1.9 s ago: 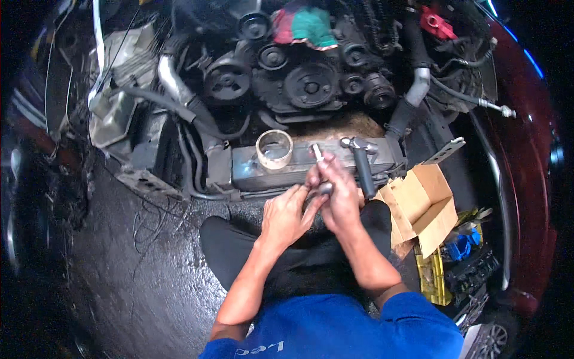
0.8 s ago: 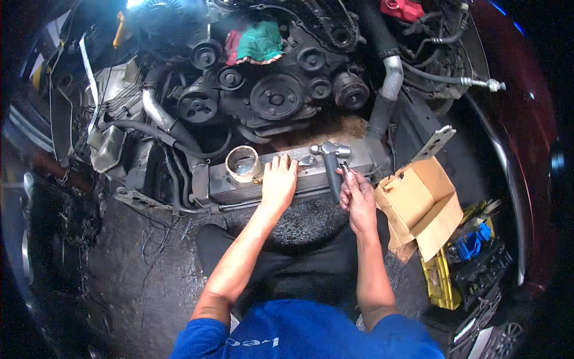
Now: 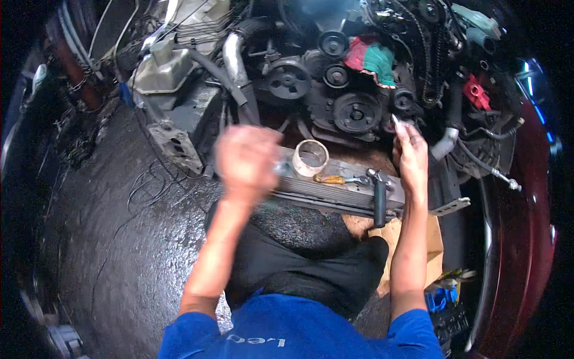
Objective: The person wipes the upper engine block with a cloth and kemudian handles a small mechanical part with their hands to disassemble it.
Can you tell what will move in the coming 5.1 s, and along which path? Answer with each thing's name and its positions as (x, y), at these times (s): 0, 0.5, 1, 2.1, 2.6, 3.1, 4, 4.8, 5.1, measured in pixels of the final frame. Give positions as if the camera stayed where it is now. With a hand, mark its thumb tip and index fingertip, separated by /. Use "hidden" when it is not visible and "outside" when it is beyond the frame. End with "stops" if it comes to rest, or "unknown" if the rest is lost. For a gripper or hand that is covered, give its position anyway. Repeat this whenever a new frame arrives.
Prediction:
ratchet wrench with yellow handle: (342, 180) (342, 180) (342, 180) (342, 180) (343, 178) (346, 201) (356, 188) (435, 75) (428, 62)
chrome socket bit: (396, 123) (411, 22) (405, 17) hidden (387, 163) (399, 176) (363, 166) (419, 24) (408, 17)
left hand: (270, 151)/(269, 142) (170, 111)/(165, 111) (172, 111)/(168, 111) (173, 111)/(168, 110) (349, 190)/(352, 180) (359, 186)/(358, 191) (357, 182)/(356, 190) (170, 104)/(172, 107) (171, 107)/(173, 108)
right hand: (397, 124)/(391, 125) (407, 22)/(412, 22) (408, 14)/(406, 25) (413, 36)/(419, 43) (388, 163)/(385, 164) (404, 171)/(398, 171) (377, 170)/(351, 164) (421, 32)/(422, 36) (402, 18)/(408, 26)

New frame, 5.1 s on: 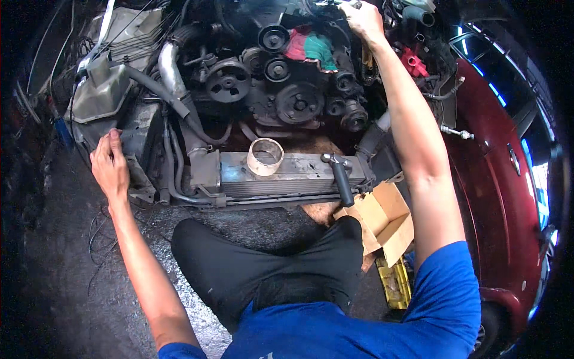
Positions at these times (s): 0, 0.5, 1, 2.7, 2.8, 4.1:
ratchet wrench with yellow handle: (366, 43) (345, 39) (343, 40) (384, 11) (384, 11) (360, 57)
chrome socket bit: (344, 4) (327, 5) (328, 5) outside outside (338, 14)
right hand: (339, 6)/(344, 12) (332, 3)/(333, 7) (333, 6)/(338, 7) (340, 13)/(338, 1) (342, 16)/(336, 2) (337, 18)/(336, 14)

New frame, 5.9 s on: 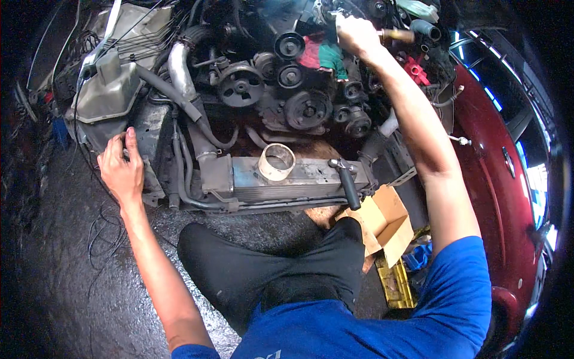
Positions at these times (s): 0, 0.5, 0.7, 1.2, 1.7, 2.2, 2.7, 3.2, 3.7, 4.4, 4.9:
ratchet wrench with yellow handle: (381, 34) (378, 44) (358, 60) (324, 59) (309, 56) (320, 59) (337, 61) (333, 63) (329, 65) (336, 64) (336, 61)
chrome socket bit: (339, 17) (336, 18) (335, 21) (333, 23) (327, 35) (328, 43) (334, 53) (328, 56) (329, 55) (333, 52) (334, 51)
left hand: (131, 132)/(124, 135) (130, 131)/(122, 134) (130, 130)/(123, 133) (123, 139)/(118, 141) (320, 64)/(299, 47) (326, 62)/(311, 65) (336, 43)/(332, 52) (331, 45)/(333, 50) (332, 47)/(332, 55) (332, 38)/(333, 48) (336, 41)/(337, 48)
right hand: (339, 32)/(343, 26) (338, 27)/(341, 28) (334, 29)/(333, 30) (332, 19)/(332, 23) (329, 32)/(324, 34) (332, 42)/(322, 45) (329, 53)/(334, 57) (321, 60)/(319, 66) (323, 58)/(320, 60) (326, 55)/(329, 60) (331, 59)/(338, 55)

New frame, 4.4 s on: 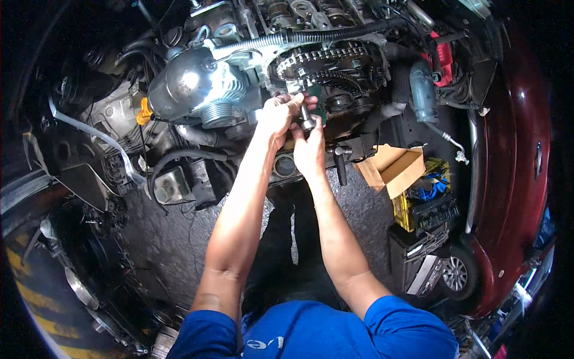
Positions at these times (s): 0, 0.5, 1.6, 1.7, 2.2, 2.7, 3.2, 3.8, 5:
chrome socket bit: (304, 112) (305, 112) (292, 105) (292, 106) (293, 108) (294, 108) (292, 111) (294, 113) (295, 115)
left hand: (302, 93)/(307, 96) (306, 99)/(308, 105) (287, 83)/(306, 89) (283, 78)/(307, 88) (284, 79)/(290, 80) (285, 78)/(295, 81) (285, 80)/(294, 82) (288, 82)/(299, 84) (281, 80)/(309, 89)
right hand: (295, 125)/(302, 118) (302, 123)/(310, 114) (295, 132)/(302, 111) (294, 131)/(300, 110) (294, 131)/(299, 109) (295, 130)/(300, 110) (292, 132)/(300, 110) stops

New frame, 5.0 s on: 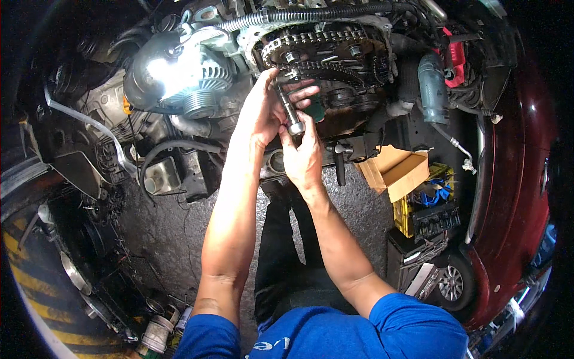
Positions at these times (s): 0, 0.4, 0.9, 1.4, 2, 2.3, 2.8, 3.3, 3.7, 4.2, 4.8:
ratchet wrench with yellow handle: (297, 136) (300, 140) (297, 136) (307, 124) (312, 121) (293, 141) (290, 134) (294, 127) (293, 133) (291, 136) hidden
chrome socket bit: (288, 108) (292, 111) (305, 92) (302, 91) (304, 91) (321, 103) hidden hidden hidden hidden hidden
left hand: (274, 68)/(306, 80) (273, 70)/(302, 76) (276, 70)/(301, 76) (275, 68)/(298, 72) stops
right hand: (282, 128)/(294, 113) (285, 132)/(298, 116) (300, 107)/(305, 104) (295, 109)/(306, 92) (302, 108)/(306, 92) (311, 97)/(304, 94) (306, 77)/(298, 85) (307, 74)/(302, 81) (303, 77)/(305, 81) (306, 78)/(305, 83) (302, 79)/(310, 84)

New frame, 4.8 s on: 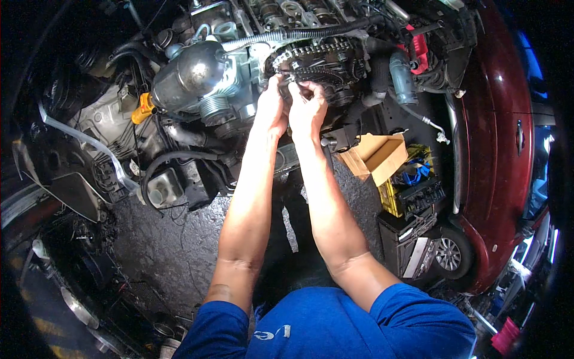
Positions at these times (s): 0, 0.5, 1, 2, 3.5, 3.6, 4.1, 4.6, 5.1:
chrome socket bit: hidden hidden hidden hidden (310, 104) (311, 104) (310, 108) (310, 141) (316, 186)
small metal timing chain tensioner: (286, 82) (286, 81) (286, 81) (288, 82) (290, 84) (290, 84) (288, 90) (292, 123) (298, 170)
left hand: (278, 76)/(288, 77) (276, 77)/(287, 78) (276, 77)/(287, 79) (277, 77)/(287, 80) (277, 80)/(291, 80) (277, 79)/(293, 81) (276, 85)/(294, 87) (275, 117)/(297, 116) (283, 169)/(304, 166)
right hand: (294, 83)/(300, 86) (290, 86)/(301, 85) (292, 85)/(303, 86) (294, 86)/(298, 88) (292, 94)/(304, 93) (292, 95)/(304, 93) (291, 100)/(302, 98) (292, 133)/(298, 132) (298, 182)/(304, 178)

